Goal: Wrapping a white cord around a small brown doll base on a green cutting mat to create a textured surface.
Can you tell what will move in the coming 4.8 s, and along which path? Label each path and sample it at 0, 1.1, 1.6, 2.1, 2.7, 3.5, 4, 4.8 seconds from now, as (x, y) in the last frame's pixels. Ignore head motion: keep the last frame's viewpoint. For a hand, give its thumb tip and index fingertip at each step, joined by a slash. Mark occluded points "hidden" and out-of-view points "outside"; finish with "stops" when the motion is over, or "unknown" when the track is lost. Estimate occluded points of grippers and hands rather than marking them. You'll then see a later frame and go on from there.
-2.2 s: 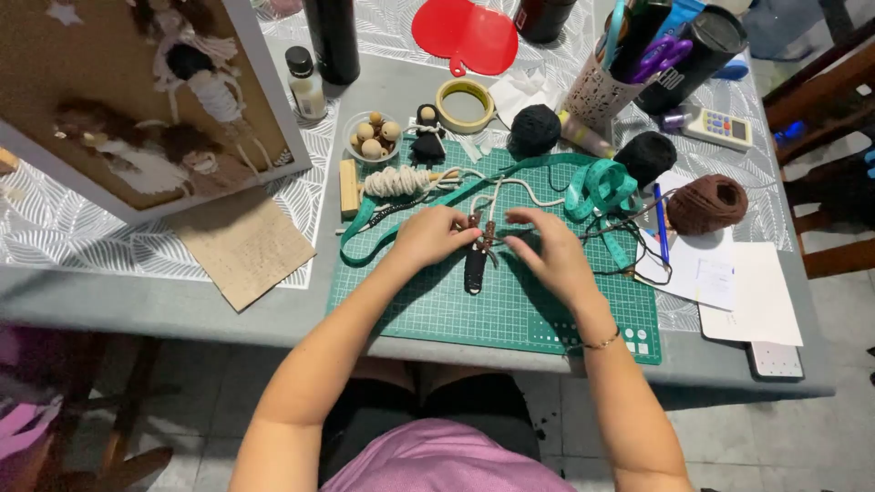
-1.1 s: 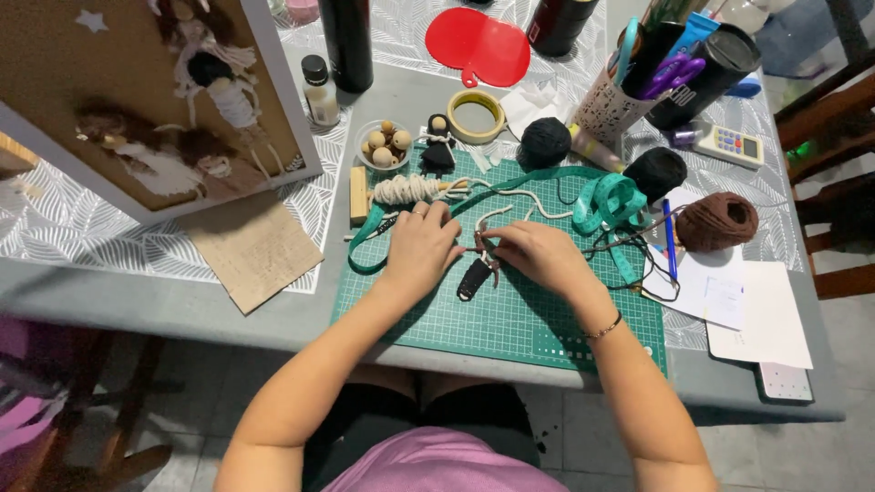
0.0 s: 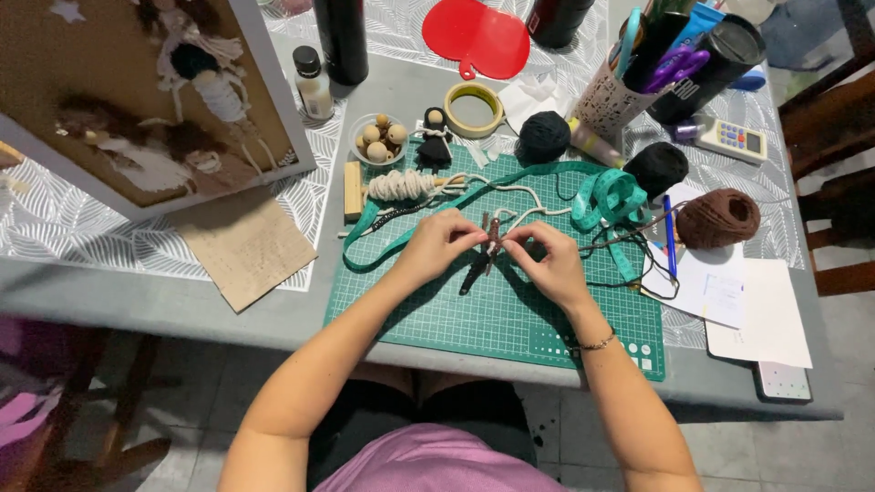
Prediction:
right hand: (504, 243)/(504, 240) (504, 242)/(507, 237) (504, 239)/(504, 233) (498, 239)/(498, 231) (499, 236)/(501, 233) (466, 236)/(467, 240) (466, 243)/(467, 248) (493, 257)/(498, 249)

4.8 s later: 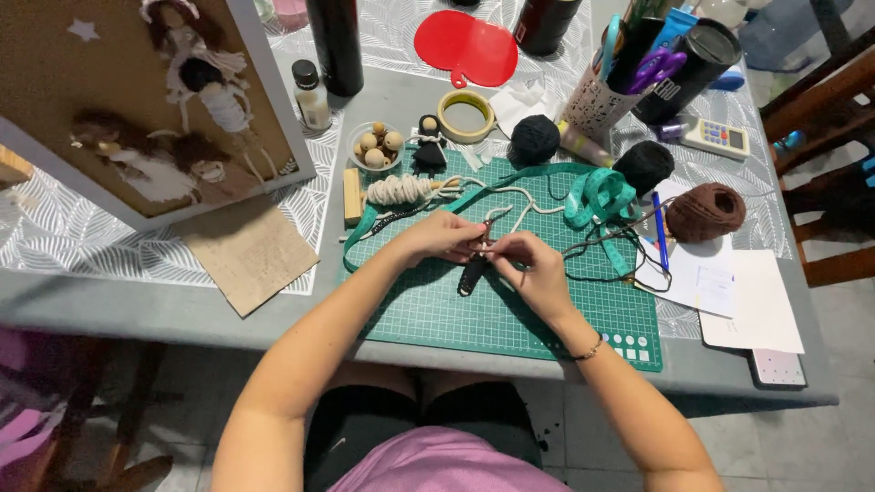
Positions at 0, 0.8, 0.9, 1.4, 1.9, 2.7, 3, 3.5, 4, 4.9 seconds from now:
left hand: (488, 228)/(488, 240) (486, 249)/(487, 238) (488, 248)/(488, 239) (490, 251)/(489, 240) (491, 256)/(488, 236) (488, 260)/(486, 246) (481, 246)/(483, 242) (487, 253)/(481, 246) (488, 250)/(478, 250) (477, 243)/(475, 239)
right hand: (489, 256)/(494, 248) (505, 244)/(503, 234) (505, 251)/(506, 246) (492, 262)/(491, 254) (493, 251)/(491, 243) (487, 257)/(491, 250) (493, 248)/(494, 248) stops

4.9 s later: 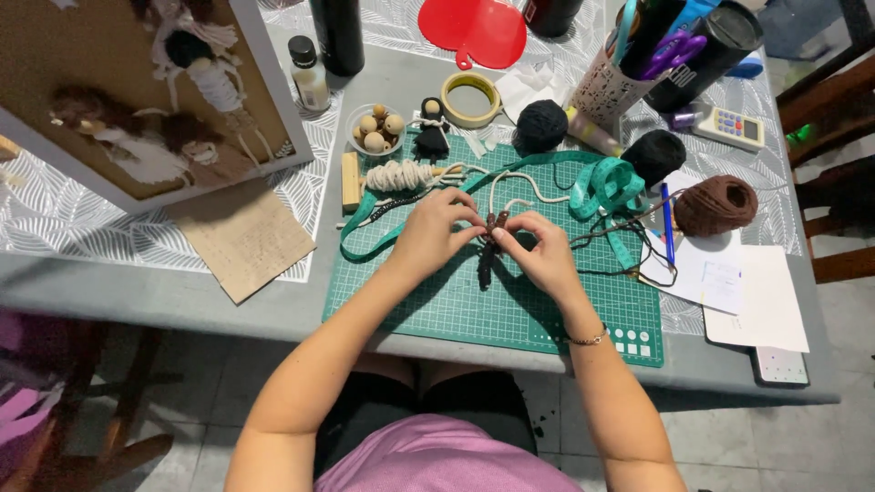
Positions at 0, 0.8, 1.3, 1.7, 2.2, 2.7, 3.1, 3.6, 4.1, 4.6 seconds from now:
small brown and black cord doll: (488, 250) (479, 247) (475, 244) (473, 250) (471, 248) (472, 245) (470, 246) (475, 251) stops
left hand: (481, 232)/(480, 228) (445, 218)/(430, 227) (453, 222)/(446, 205) (477, 235)/(484, 233) (474, 234)/(479, 228) (470, 230)/(475, 225) (471, 229)/(466, 231) stops
right hand: (495, 233)/(500, 236) (497, 233)/(494, 227) (503, 232)/(498, 226) (510, 231)/(503, 224) (486, 233)/(484, 223) (495, 229)/(491, 222) (490, 234)/(487, 223) (481, 225)/(478, 214) (495, 239)/(490, 236) (495, 244)/(494, 233)

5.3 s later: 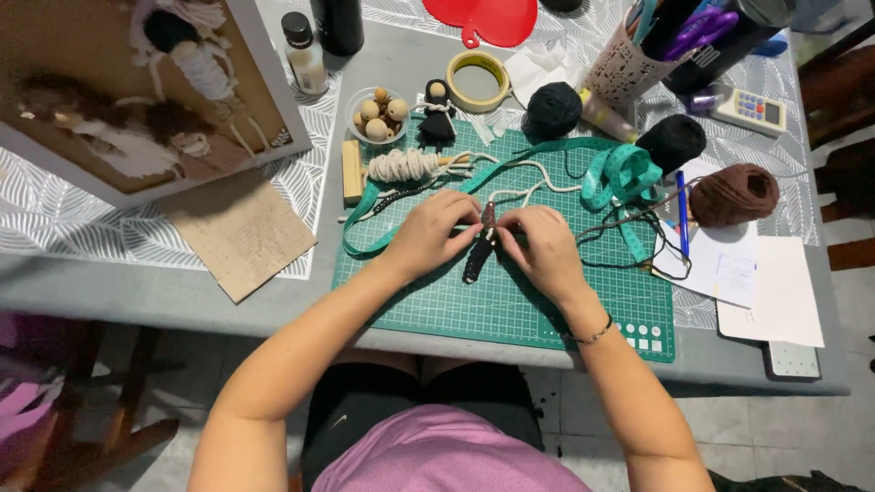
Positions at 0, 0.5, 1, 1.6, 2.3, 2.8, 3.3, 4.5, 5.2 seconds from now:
left hand: (482, 230)/(474, 225) (485, 229)/(485, 229) (485, 226)/(482, 225) (484, 222)/(483, 223) (495, 230)/(495, 221) (487, 216)/(488, 224) (490, 221)/(491, 216) (493, 231)/(492, 216) (475, 232)/(478, 227)
right hand: (498, 230)/(499, 224) (500, 229)/(497, 222) (507, 227)/(507, 222) (507, 224)/(506, 220) (501, 225)/(503, 219) (500, 223)/(499, 217) (516, 234)/(516, 230) (488, 223)/(515, 205) (491, 223)/(517, 204)

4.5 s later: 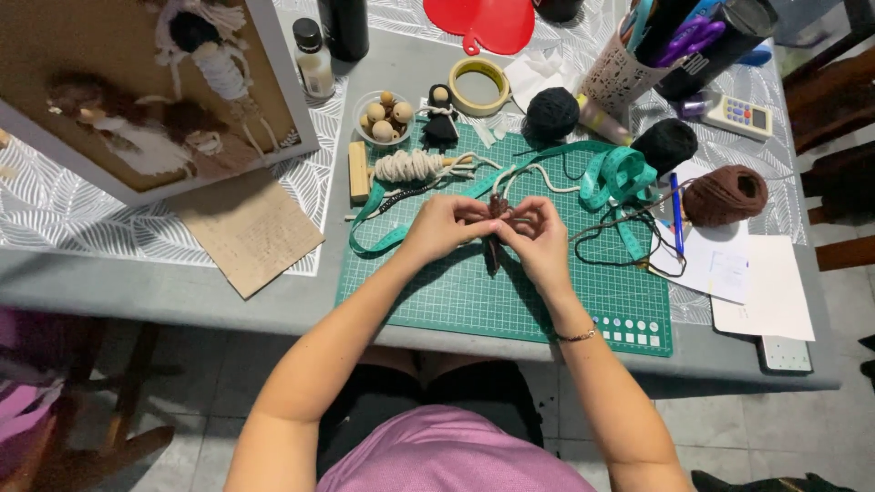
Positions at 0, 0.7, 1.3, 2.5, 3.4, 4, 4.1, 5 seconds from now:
left hand: (499, 228)/(497, 214) (481, 230)/(483, 225) (488, 226)/(476, 219) (491, 225)/(481, 228) (493, 228)/(485, 229) (491, 228)/(487, 227) (490, 226)/(483, 227) (480, 226)/(471, 220)
right hand: (493, 221)/(518, 204) (495, 221)/(520, 203) (491, 230)/(512, 209) (499, 220)/(509, 206) (499, 229)/(499, 218) (505, 225)/(506, 232) (519, 217)/(519, 240) (503, 224)/(504, 219)

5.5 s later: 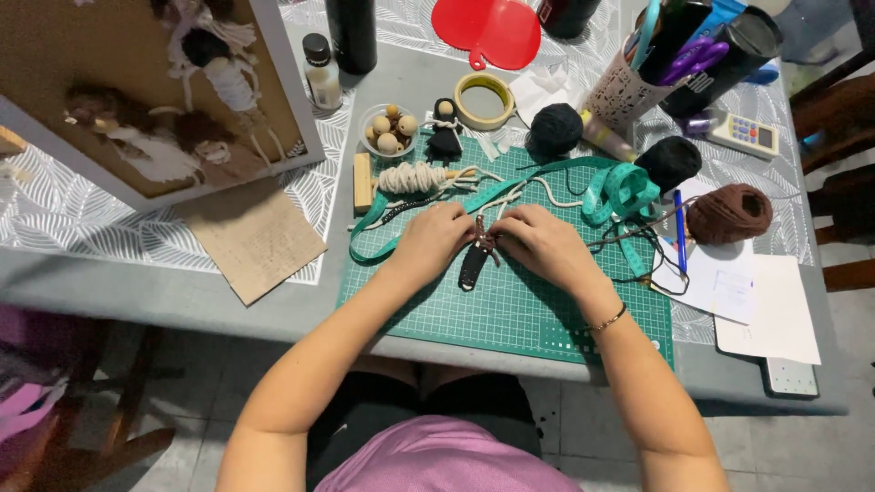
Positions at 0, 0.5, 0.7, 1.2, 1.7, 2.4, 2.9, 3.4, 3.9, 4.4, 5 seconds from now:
left hand: (472, 237)/(467, 234) (470, 240)/(469, 241) (470, 239)/(469, 240) (448, 234)/(442, 237) (474, 246)/(468, 241) (477, 240)/(473, 239) (476, 241)/(472, 239) (495, 245)/(494, 239) (494, 246)/(492, 241) (488, 251)/(491, 246) (489, 252)/(488, 246)
right hand: (500, 240)/(495, 232) (503, 246)/(494, 232) (497, 252)/(492, 237) (501, 250)/(491, 240) (500, 250)/(494, 242) (499, 248)/(498, 241) (498, 253)/(506, 252) (498, 253)/(502, 248) (514, 230)/(516, 211) (515, 228)/(515, 217) (510, 234)/(515, 218)

